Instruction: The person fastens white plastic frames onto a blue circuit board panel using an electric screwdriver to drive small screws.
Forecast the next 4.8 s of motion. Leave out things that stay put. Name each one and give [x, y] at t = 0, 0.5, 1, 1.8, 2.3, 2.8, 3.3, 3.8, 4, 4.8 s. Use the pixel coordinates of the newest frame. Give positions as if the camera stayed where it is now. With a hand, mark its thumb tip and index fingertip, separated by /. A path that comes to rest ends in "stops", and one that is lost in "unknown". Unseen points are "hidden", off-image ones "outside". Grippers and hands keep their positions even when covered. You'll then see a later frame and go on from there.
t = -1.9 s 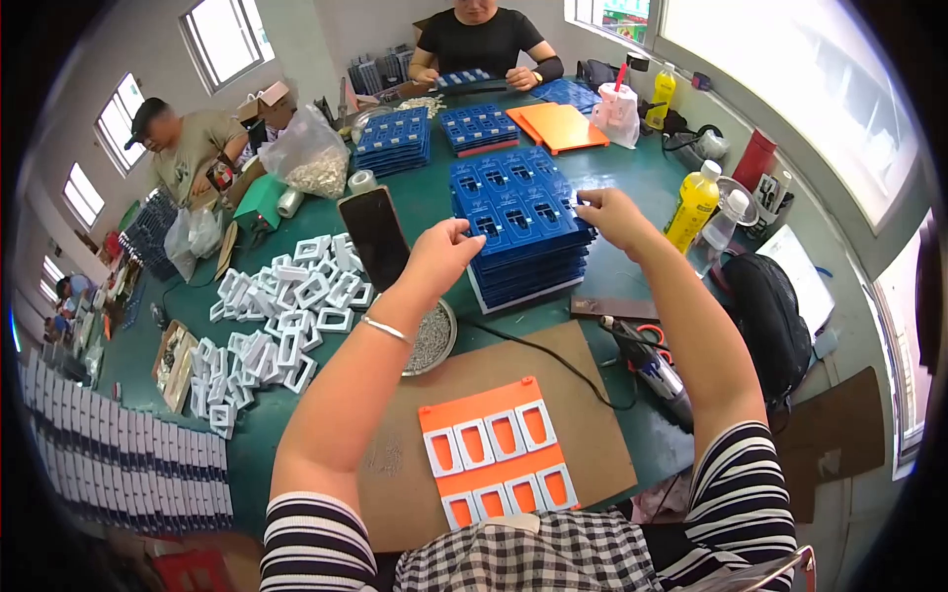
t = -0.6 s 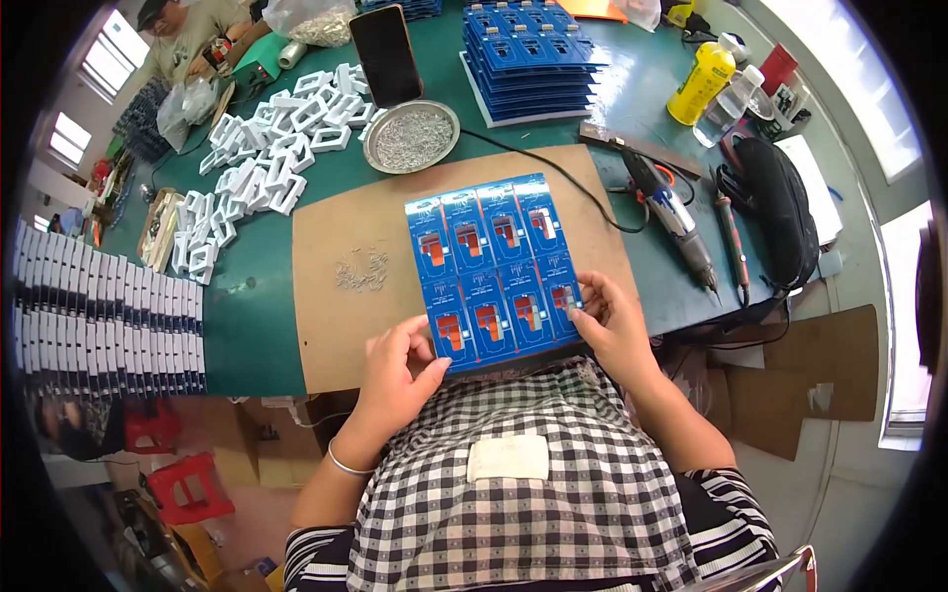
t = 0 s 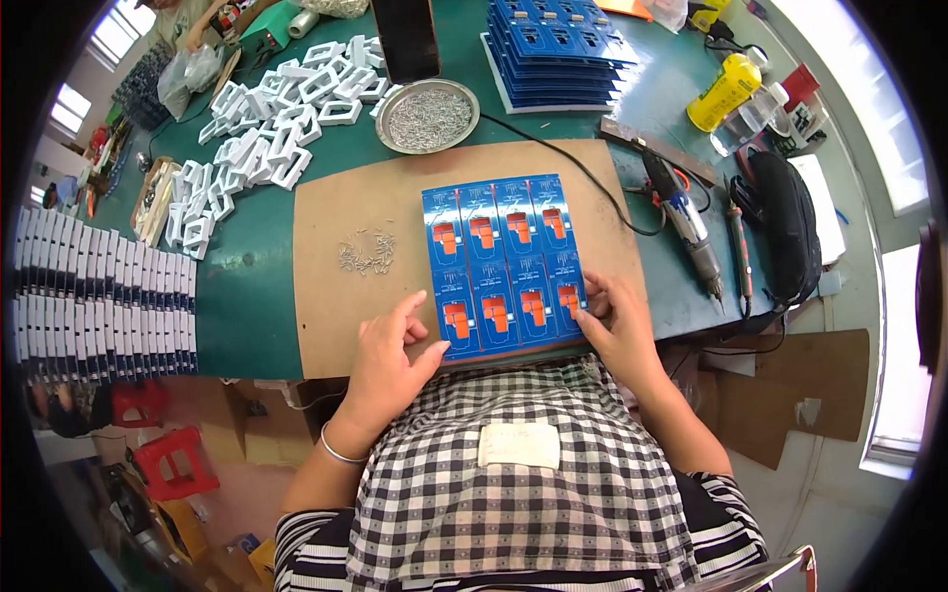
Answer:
gray and black electric screwdriver: [683, 218] [683, 218] [683, 218] [735, 199] [705, 178] [665, 162] [666, 92] [577, 94] [576, 94] [517, 113]
small silver screw: hidden hidden hidden hidden hidden hidden [399, 249] [432, 246] [434, 244] [439, 238]
left hand: [444, 351]/[426, 303] [455, 381]/[449, 321] [453, 382]/[452, 323] [374, 258]/[374, 250] [371, 267]/[370, 262] [370, 259]/[370, 249] [387, 254]/[390, 249] [423, 249]/[419, 243] [426, 246]/[422, 240] [432, 244]/[428, 236]
right hand: [577, 317]/[586, 274] [581, 363]/[569, 300] [588, 367]/[582, 304] [727, 207]/[716, 190] [734, 155]/[686, 133] [686, 142]/[647, 106] [691, 54]/[635, 11] [540, 85]/[528, 49] [533, 91]/[527, 51] [445, 136]/[450, 80]

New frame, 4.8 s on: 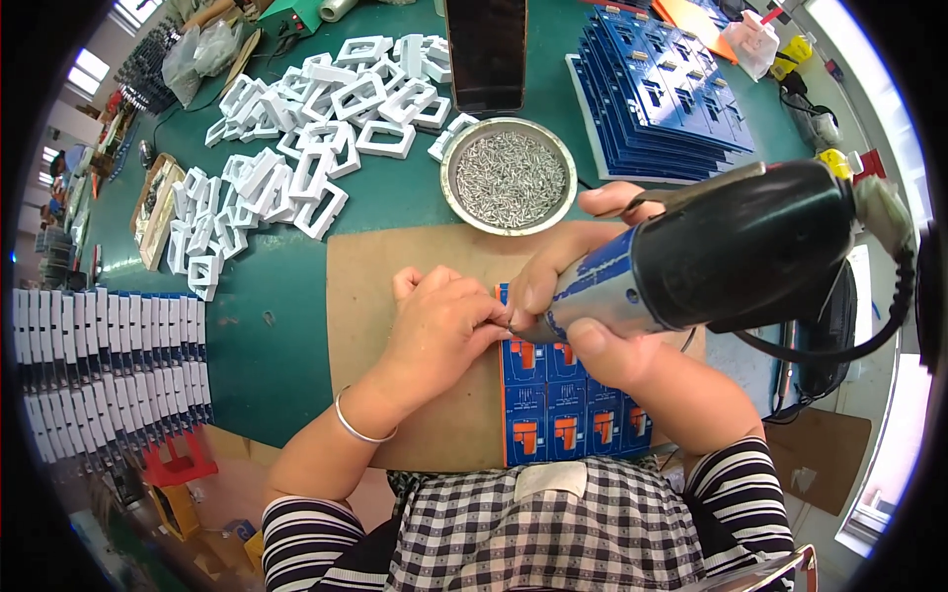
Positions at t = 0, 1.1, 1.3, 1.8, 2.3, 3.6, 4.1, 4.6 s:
gray and black electric screwdriver: [674, 269] [617, 277] [602, 297] [803, 169] [727, 248] [733, 241] [720, 266] [669, 267]
left hand: [498, 331]/[495, 323] [511, 349]/[498, 329] [511, 345]/[498, 324] [485, 333]/[482, 310] [443, 321]/[452, 313] [517, 334]/[529, 324] [518, 328]/[525, 322] [480, 301]/[497, 284]
right hand: [602, 320]/[594, 186] [484, 352]/[509, 218] [479, 352]/[502, 232] [848, 130]/[797, 116] [758, 213]/[726, 187] [755, 238]/[707, 177] [641, 318]/[650, 190] [530, 329]/[572, 221]

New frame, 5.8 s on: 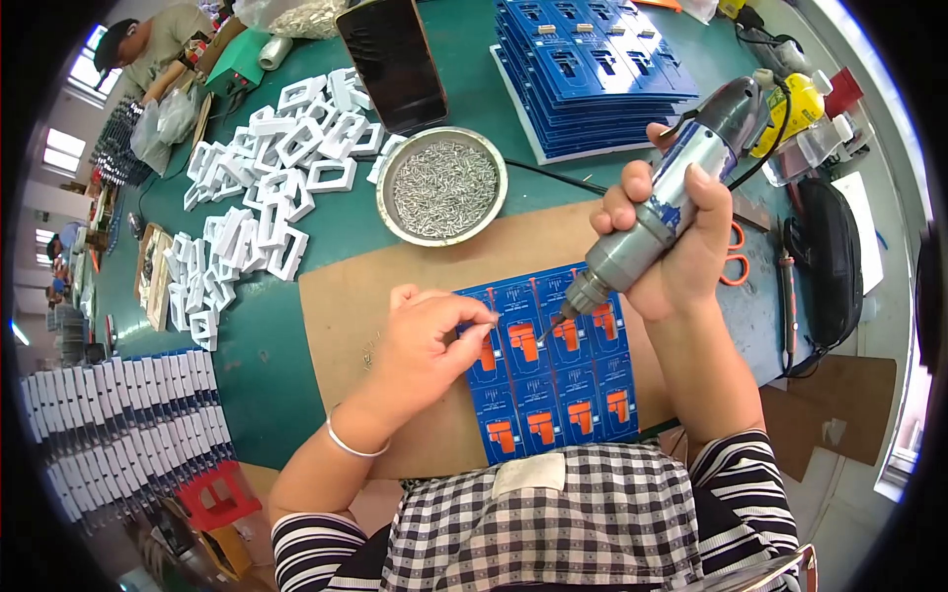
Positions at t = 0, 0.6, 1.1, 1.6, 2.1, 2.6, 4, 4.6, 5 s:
gray and black electric screwdriver: [674, 200] [684, 204] [655, 233] [591, 238] [605, 194] [744, 236] [696, 268] [641, 248] [641, 214]
left hand: [482, 336]/[483, 326] [489, 333]/[495, 325] [488, 325]/[489, 320] [404, 307]/[412, 293] [371, 335]/[373, 330] [376, 330]/[376, 325] [521, 320]/[519, 312] [506, 322]/[503, 311] [388, 318]/[391, 309]
right hand: [706, 166]/[655, 131] [701, 188]/[645, 133] [525, 329]/[559, 169] [470, 317]/[492, 198] [597, 195]/[572, 124] [755, 269]/[716, 140] [580, 329]/[604, 182] [514, 322]/[531, 213] [570, 280]/[577, 161]

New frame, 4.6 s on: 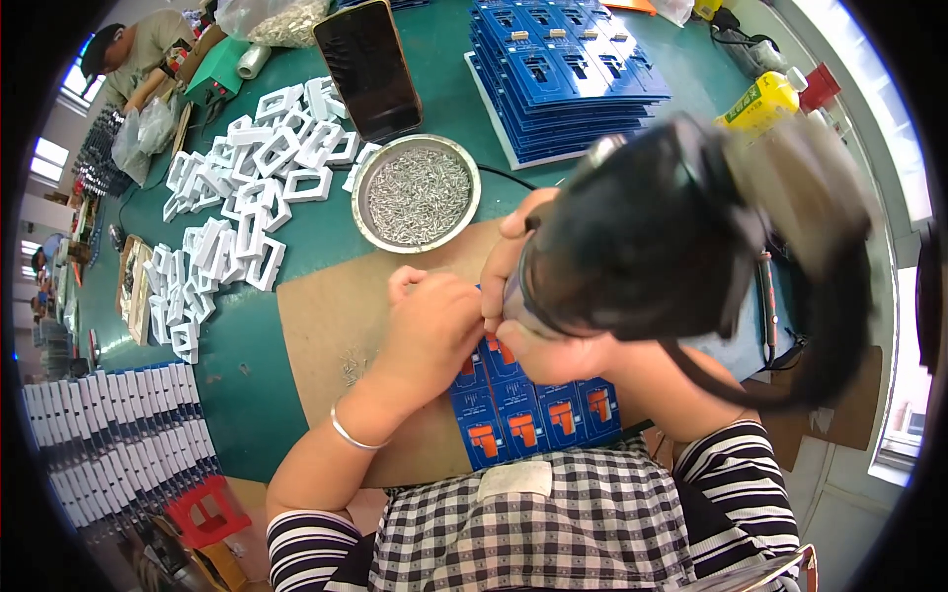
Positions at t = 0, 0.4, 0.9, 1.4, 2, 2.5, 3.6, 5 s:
gray and black electric screwdriver: [622, 249] [622, 215] [759, 167] [694, 225] [700, 223] [707, 223] [710, 228] [638, 184]
left hand: [488, 326]/[484, 316] [370, 324]/[372, 315] [380, 348]/[378, 344] [377, 347]/[381, 344] [390, 353]/[390, 347] [469, 339]/[476, 330] [509, 331]/[509, 320] [500, 321]/[505, 313]
right hand: [496, 325]/[512, 215] [551, 282]/[558, 164] [789, 126]/[744, 89] [712, 206]/[676, 155] [709, 218]/[670, 160] [722, 218]/[682, 161] [703, 231]/[669, 167] [570, 278]/[550, 158]

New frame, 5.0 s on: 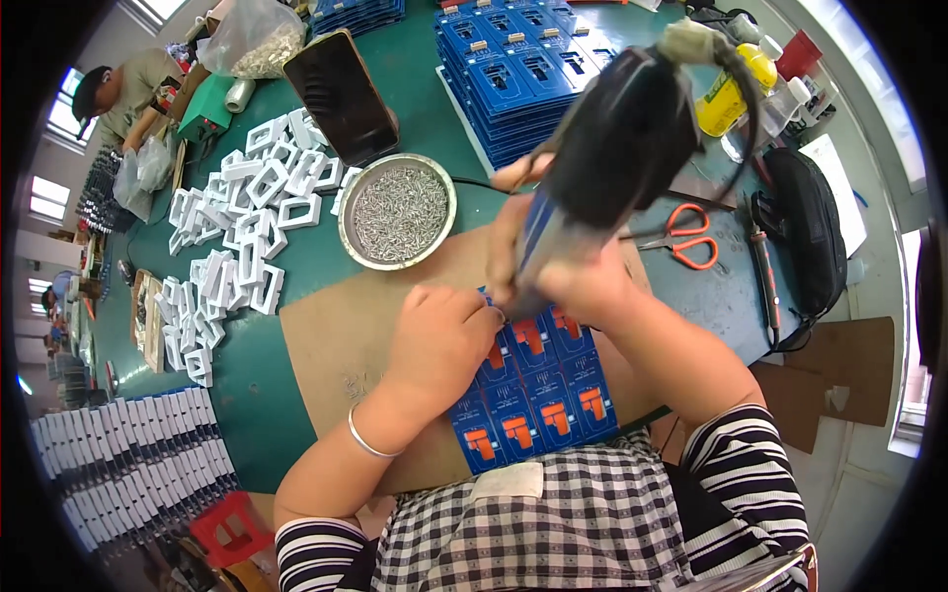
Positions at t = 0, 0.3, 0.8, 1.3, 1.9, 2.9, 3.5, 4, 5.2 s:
gray and black electric screwdriver: [590, 181] [714, 220] [712, 231] [710, 233] [717, 236] [718, 232] [713, 238] [719, 235] [719, 231]
left hand: [486, 327]/[490, 319] [487, 331]/[486, 329] [476, 310]/[480, 298] [470, 294]/[477, 282] [472, 313]/[473, 304] [470, 307]/[476, 296] [468, 315]/[472, 309] [474, 305]/[472, 299] [506, 318]/[510, 309]
right hand: [529, 283]/[502, 167] [733, 233]/[687, 142] [718, 252]/[678, 166] [715, 255]/[680, 175] [707, 260]/[679, 175] [712, 255]/[685, 172] [718, 257]/[688, 179] [717, 256]/[688, 174] [725, 244]/[690, 171]

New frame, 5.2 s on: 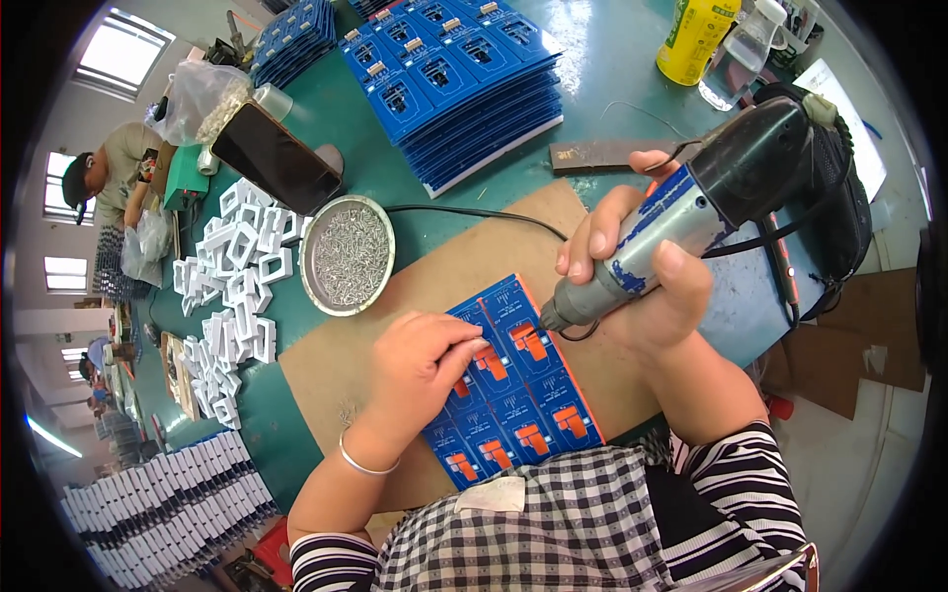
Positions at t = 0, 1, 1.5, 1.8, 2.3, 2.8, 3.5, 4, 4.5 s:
gray and black electric screwdriver: [674, 222] [667, 223] [667, 221] [654, 260] [565, 281] [556, 241] [661, 261] [704, 228] [682, 215]
left hand: [469, 342]/[470, 333] [484, 346]/[489, 334] [481, 343]/[484, 332] [490, 337]/[484, 328] [500, 333]/[490, 323] [514, 342]/[500, 314] [342, 388]/[338, 382] [358, 395]/[350, 394] [498, 343]/[494, 328]
right hand: [676, 243]/[629, 146] [671, 247]/[624, 145] [670, 247]/[622, 146] [578, 329]/[573, 136] [431, 362]/[436, 204] [482, 302]/[490, 205] [674, 266]/[614, 149] [699, 245]/[648, 122] [698, 218]/[646, 130]

